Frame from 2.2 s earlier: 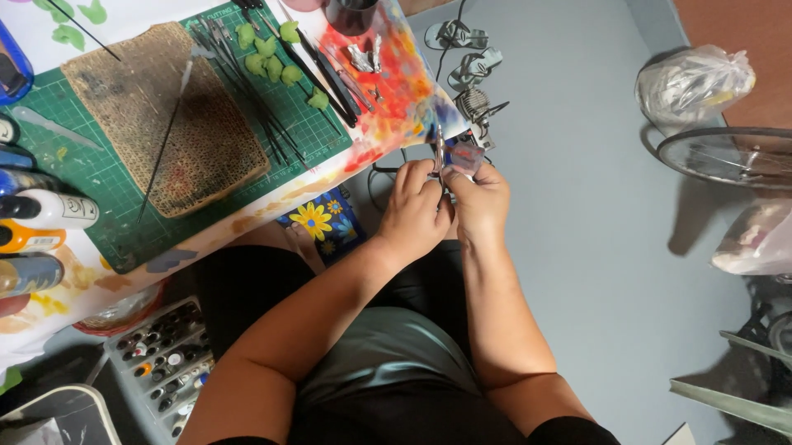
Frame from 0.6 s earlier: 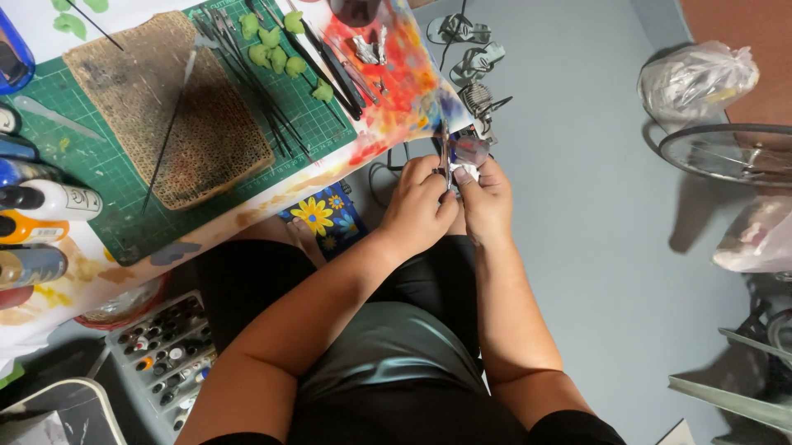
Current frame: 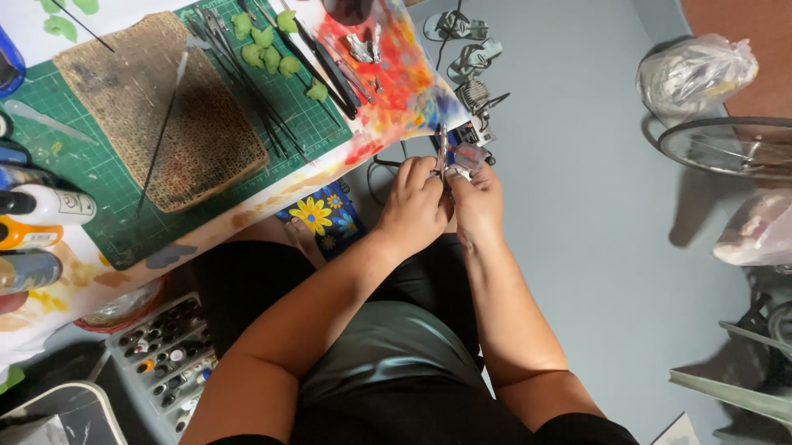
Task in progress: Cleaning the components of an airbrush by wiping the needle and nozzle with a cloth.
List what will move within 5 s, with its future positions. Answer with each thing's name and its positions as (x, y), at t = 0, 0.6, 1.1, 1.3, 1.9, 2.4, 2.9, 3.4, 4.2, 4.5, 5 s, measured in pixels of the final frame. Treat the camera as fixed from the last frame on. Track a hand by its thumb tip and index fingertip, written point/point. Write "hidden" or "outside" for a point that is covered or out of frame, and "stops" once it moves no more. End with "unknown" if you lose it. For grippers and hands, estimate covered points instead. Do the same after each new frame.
metal airbrush with paint cup: (444, 152) (444, 148) (449, 144) (447, 147) (437, 155) (434, 156) (417, 143) (423, 149) stops
crumpled white tissue: (460, 173) (460, 168) (465, 162) (464, 165) (453, 184) (450, 184) (439, 175) (449, 177) (455, 167) stops
left hand: (442, 193)/(431, 197) (444, 191)/(435, 193) (448, 187)/(437, 192) (448, 188)/(437, 195) (448, 198)/(442, 198) (446, 198)/(444, 193) (425, 177)/(425, 187) (438, 181)/(421, 195) (443, 177)/(428, 188) (440, 177)/(423, 191) (432, 183)/(425, 190)
right hand: (449, 172)/(446, 164) (451, 172)/(450, 167) (456, 163)/(454, 159) (453, 167)/(451, 163) (444, 179)/(443, 174) (437, 175)/(441, 175) (417, 181)/(438, 151) (430, 162)/(436, 162) (438, 154)/(443, 151) (435, 154)/(440, 149) (437, 159)/(438, 163)

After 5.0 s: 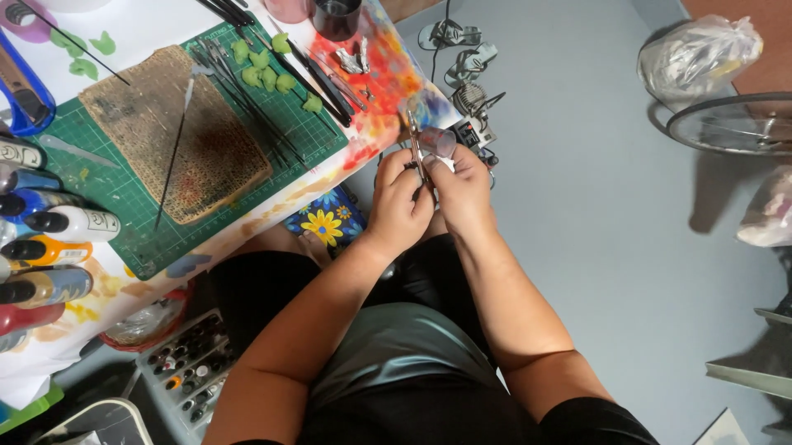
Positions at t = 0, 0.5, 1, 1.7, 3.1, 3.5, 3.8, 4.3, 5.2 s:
metal airbrush with paint cup: (417, 146) (423, 152) (428, 155) (433, 157) (428, 158) (432, 176) (440, 186) (444, 183) (447, 202)
crumpled white tissue: (444, 163) (447, 160) (440, 176) (448, 188) (466, 189) (489, 202) (490, 201) (481, 198) (478, 197)
left hand: (427, 179)/(421, 186) (431, 182)/(421, 191) (434, 186)/(425, 194) (438, 193)/(429, 198) (431, 189)/(422, 199) (434, 206)/(426, 218) (440, 218)/(422, 231) (445, 218)/(426, 229) (447, 231)/(430, 242)
right hand: (430, 156)/(430, 160) (430, 156)/(430, 160) (435, 159)/(436, 164) (443, 166)/(447, 173) (467, 169)/(469, 180) (494, 180)/(489, 184) (497, 182)/(489, 181) (494, 184)/(487, 178) (493, 186)/(483, 184)

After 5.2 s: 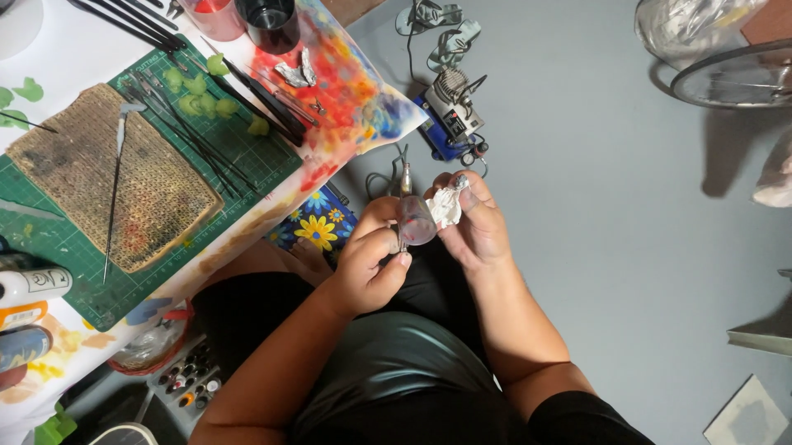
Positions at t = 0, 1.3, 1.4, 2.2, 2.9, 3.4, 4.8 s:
metal airbrush with paint cup: (408, 216) (388, 198) (382, 204) (335, 215) (332, 214) (346, 230) (362, 225)
crumpled white tissue: (445, 204) (433, 196) (429, 193) (318, 56) (315, 43) stops
left hand: (411, 248)/(395, 261) (391, 235)/(381, 250) (386, 239)/(376, 254) (342, 256)/(351, 246) (343, 250)/(339, 262) (346, 271)/(339, 279) (366, 258)/(359, 279)
right hand: (462, 190)/(452, 188) (450, 185)/(441, 179) (448, 184)/(442, 178) (332, 36)/(332, 27) (325, 111)/(323, 104) (334, 99)/(333, 97) (392, 227)/(391, 237)

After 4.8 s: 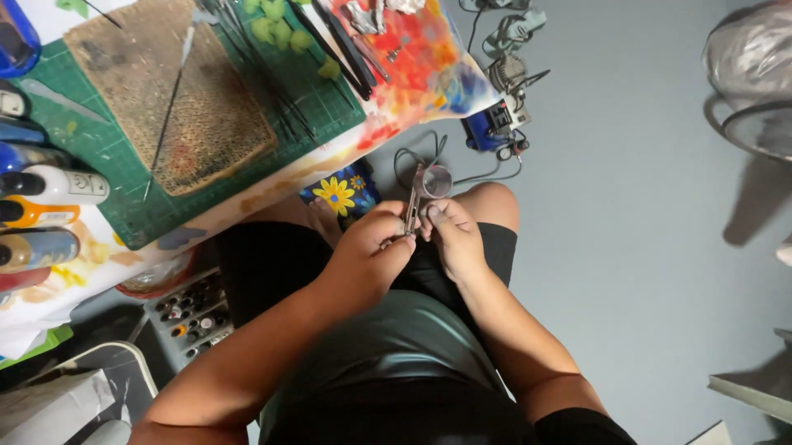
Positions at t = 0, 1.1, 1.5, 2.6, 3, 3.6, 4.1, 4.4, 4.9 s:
metal airbrush with paint cup: (417, 200) (418, 196) (399, 124) outside outside outside outside outside outside
left hand: (414, 235)/(403, 255) (420, 221)/(420, 233) (380, 184)/(396, 196) outside outside outside outside outside outside
right hand: (430, 208)/(427, 218) (419, 216)/(413, 219) (417, 212)/(412, 219) (411, 204)/(406, 208) (411, 203)/(408, 209) (411, 204)/(407, 209) (416, 185)/(408, 183) outside outside

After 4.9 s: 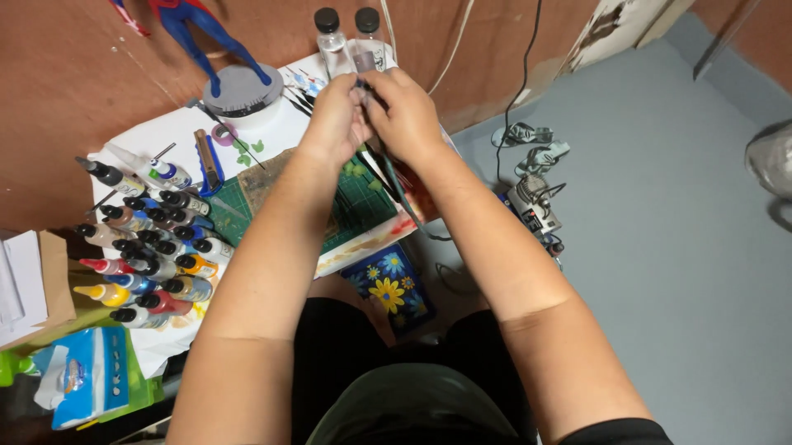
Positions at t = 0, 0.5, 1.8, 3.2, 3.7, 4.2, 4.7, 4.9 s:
metal airbrush with paint cup: (363, 82) (372, 86) (376, 99) (386, 92) (395, 84) (409, 83) (433, 77) (452, 80)
left hand: (358, 77)/(371, 78) (381, 92)/(379, 81) (398, 92)/(402, 98) (404, 99)/(403, 96) (376, 103)/(371, 97) (344, 94)/(355, 78) (412, 151)/(418, 142) (431, 149)/(432, 144)
right hand: (371, 99)/(359, 76) (387, 79)/(379, 73) (401, 82)/(395, 78) (409, 74)/(406, 70) (420, 68)/(418, 64) (430, 70)/(431, 67) (456, 71)/(459, 67) (474, 74)/(475, 65)

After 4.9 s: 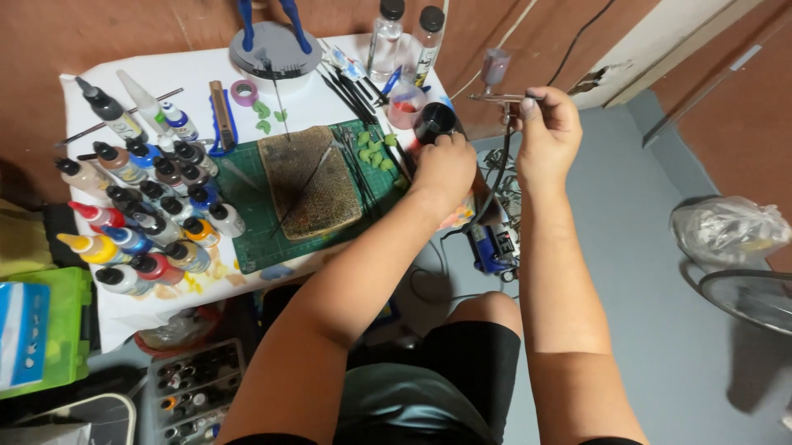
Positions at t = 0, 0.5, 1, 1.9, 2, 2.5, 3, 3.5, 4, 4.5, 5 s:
metal airbrush with paint cup: (505, 99) (512, 103) (497, 105) (477, 126) (479, 120) (472, 127) (466, 131) (460, 129) (463, 131) (456, 132) (455, 134)
crumpled white tissue: (465, 144) (473, 140) (431, 116) (464, 120) (434, 129) (445, 135) (455, 141) (464, 146) (480, 139) stops
left hand: (460, 159)/(461, 154) (470, 147)/(458, 156) (437, 115)/(430, 115) (454, 134)/(459, 128) (440, 138)/(436, 122) (477, 129)/(468, 131) (470, 124)/(461, 133) (463, 120)/(454, 133) (460, 119)/(457, 127) (460, 118)/(459, 125) (458, 123)/(452, 131)
right hand: (529, 99)/(531, 91) (539, 106)/(544, 99) (528, 103)/(531, 94) (500, 130)/(503, 122) (504, 124)/(507, 117) (506, 126)/(509, 120) (490, 136)/(493, 108) (472, 147)/(477, 122) (481, 144)/(485, 138) (475, 151)/(467, 146) (479, 163)/(474, 178)

